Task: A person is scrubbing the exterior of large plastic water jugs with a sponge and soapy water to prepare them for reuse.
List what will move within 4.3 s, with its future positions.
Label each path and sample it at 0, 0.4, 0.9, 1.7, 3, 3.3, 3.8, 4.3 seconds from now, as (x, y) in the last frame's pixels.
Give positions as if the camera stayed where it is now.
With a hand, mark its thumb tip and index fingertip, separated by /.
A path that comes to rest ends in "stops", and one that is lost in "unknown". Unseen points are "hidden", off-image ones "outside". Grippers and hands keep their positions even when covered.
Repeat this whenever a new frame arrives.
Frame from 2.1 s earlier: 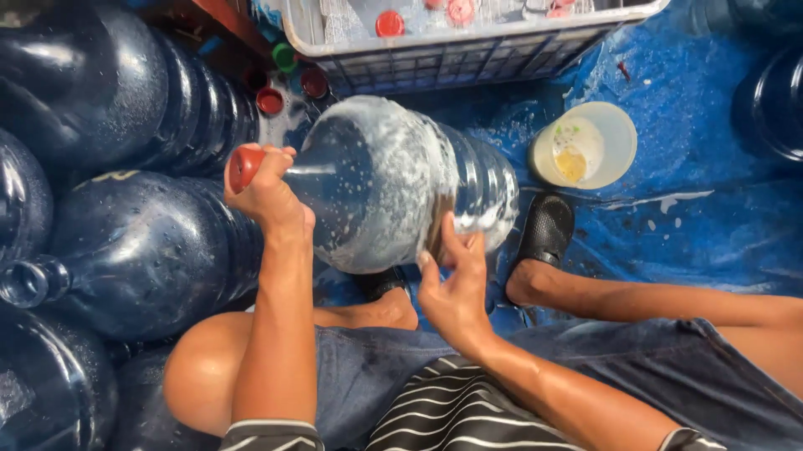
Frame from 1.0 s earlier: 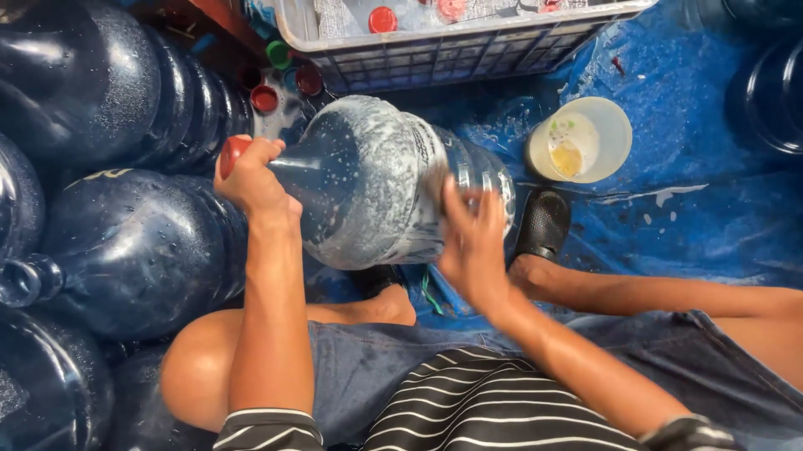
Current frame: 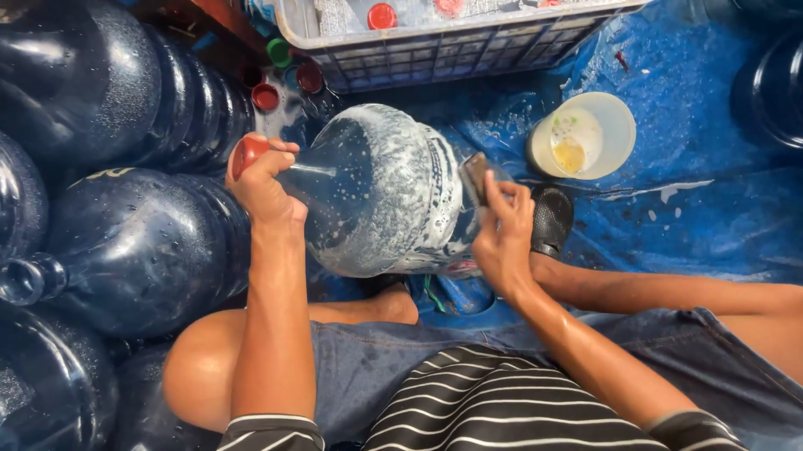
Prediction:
dark scrubbing sponge: (477, 177) (474, 180) (461, 218) (497, 195) (483, 184) (499, 205) (471, 178) (460, 214)
left hand: (294, 162)/(266, 145) (306, 163)/(275, 141) (294, 161)/(264, 144) (295, 160)/(266, 154) (319, 163)/(290, 134) (312, 136)/(268, 130) (305, 146)/(261, 138) (313, 145)/(271, 133)
right hand: (489, 211)/(486, 174) (481, 220)/(480, 180) (479, 247)/(470, 218) (490, 224)/(506, 192) (482, 225)/(492, 183) (495, 242)/(506, 205) (471, 219)/(477, 175) (450, 251)/(461, 209)

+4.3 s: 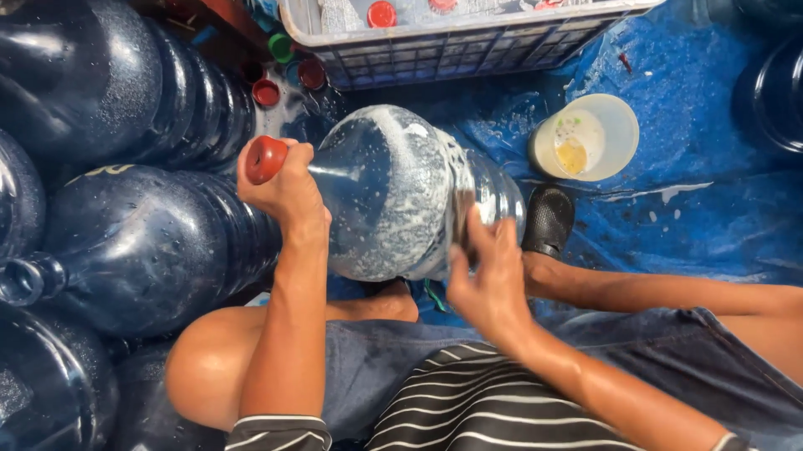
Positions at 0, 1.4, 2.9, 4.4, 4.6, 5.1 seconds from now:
large blue water jug with red cap: (401, 194) (397, 188) (421, 175) (414, 209) (404, 208) (395, 220)
dark scrubbing sponge: (463, 217) (448, 135) (505, 194) (482, 207) (466, 185) (471, 191)
left hand: (315, 148)/(272, 136) (322, 177)/(287, 150) (315, 168)/(286, 179) (320, 192)/(284, 177) (313, 187)/(278, 171) (296, 168)/(259, 168)
right hand: (453, 254)/(465, 212) (446, 164)/(445, 127) (495, 226)/(512, 185) (501, 238)/(490, 202) (481, 224)/(472, 182) (486, 230)/(477, 191)

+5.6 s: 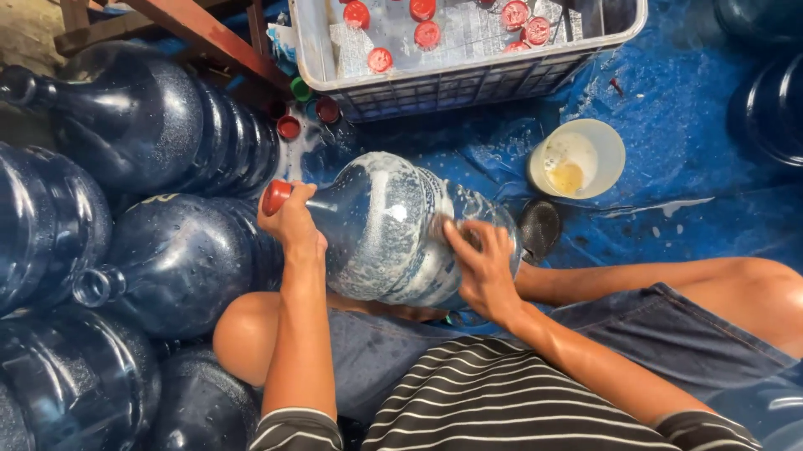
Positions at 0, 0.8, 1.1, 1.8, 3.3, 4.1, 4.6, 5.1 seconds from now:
dark scrubbing sponge: (440, 227) (465, 208) (451, 211) (455, 191) (454, 220) (452, 213) (467, 201) (452, 230)
left hand: (319, 187)/(280, 185) (316, 184)/(276, 182) (314, 184)/(282, 174) (327, 189)/(296, 172) (327, 182)/(290, 176) (314, 194)/(285, 179) (320, 204)/(292, 182) (315, 215)/(289, 189)
right hand: (463, 254)/(443, 227) (485, 244)/(468, 214) (473, 240)/(456, 212) (474, 222)/(462, 194) (436, 239)/(451, 212) (466, 244)/(458, 210) (481, 229)/(473, 199) (474, 259)/(458, 231)

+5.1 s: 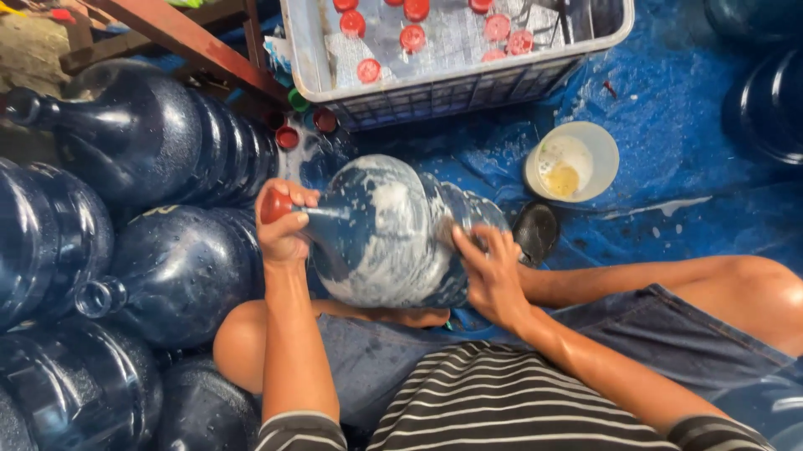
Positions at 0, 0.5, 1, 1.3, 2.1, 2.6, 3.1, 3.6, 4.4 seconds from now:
large blue water jug with red cap: (394, 233) (394, 233) (402, 238) (393, 236) (403, 237) (403, 215) stops
dark scrubbing sponge: (447, 233) (461, 200) (435, 170) (456, 230) (428, 164) (550, 150) (555, 158) (464, 179) (465, 209)
left hand: (312, 220)/(286, 195) (315, 230)/(290, 200) (326, 229)/(302, 202) (326, 228)/(301, 203) (334, 216)/(309, 197) (303, 209)/(273, 192) (291, 213)/(258, 208) (302, 210)/(279, 216) (303, 199)/(275, 204)
right hand: (469, 261)/(453, 233) (480, 229)/(468, 197) (454, 176)/(438, 165) (457, 261)/(461, 227) (437, 168)/(436, 162) (558, 171)/(555, 161) (555, 176)/(561, 170) (466, 202)/(471, 172) (476, 236)/(469, 207)

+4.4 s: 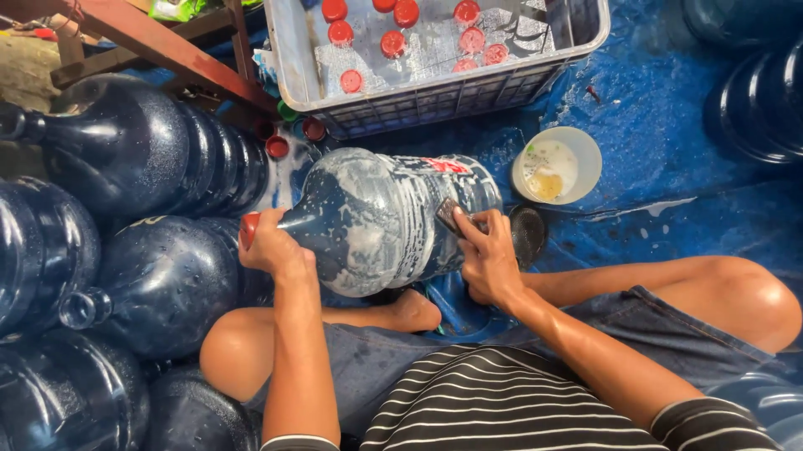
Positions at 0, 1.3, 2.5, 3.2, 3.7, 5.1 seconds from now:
large blue water jug with red cap: (384, 220) (366, 218) (378, 223) (388, 221) (386, 221) (392, 236)
dark scrubbing sponge: (449, 215) (447, 202) (453, 194) (459, 213) (462, 221) (454, 198)
left hand: (288, 208)/(261, 213) (290, 173)/(254, 166) (304, 174)/(265, 174) (320, 174)/(288, 172) (321, 175)/(286, 177) (306, 186)/(295, 201)
right hand: (461, 241)/(453, 213) (458, 227)/(453, 198) (458, 220)/(456, 192) (446, 234)/(461, 215) (463, 246)/(468, 214) (448, 204)/(450, 199)

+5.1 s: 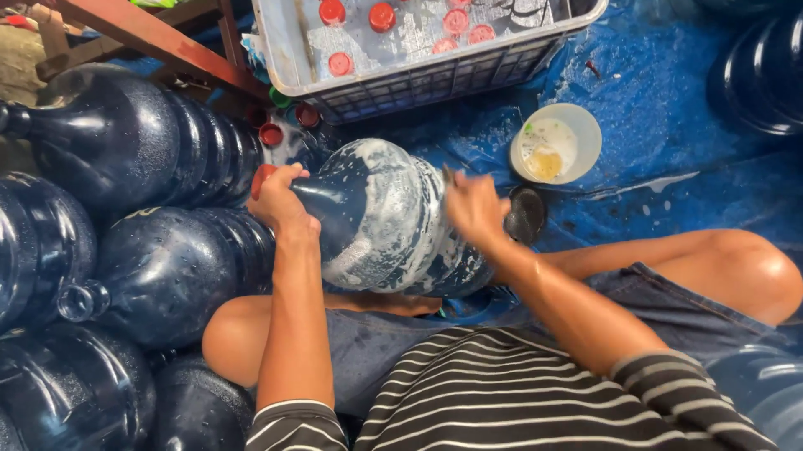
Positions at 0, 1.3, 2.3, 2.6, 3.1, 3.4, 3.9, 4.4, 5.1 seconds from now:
large blue water jug with red cap: (386, 219) (390, 225) (388, 224) (397, 222) (398, 218) (400, 217) (403, 214) (398, 211) (397, 211)
dark scrubbing sponge: (449, 178) (466, 196) (455, 188) (452, 199) (454, 199) (529, 130) (533, 129) (448, 162) (452, 183)
left hand: (297, 170)/(286, 187) (292, 174)/(268, 170) (286, 183)/(265, 178) (291, 184)/(270, 182) (288, 177)/(269, 180) (286, 177)/(264, 192) (297, 207)/(269, 201) (298, 208)/(276, 205) (279, 198)/(270, 208)
right hand: (443, 184)/(445, 180) (472, 223)/(470, 195) (460, 214)/(459, 186) (441, 217)/(446, 210) (449, 218)/(459, 189) (525, 150)/(547, 136) (534, 148)/(541, 135) (455, 185)/(452, 155) (442, 211)/(451, 182)

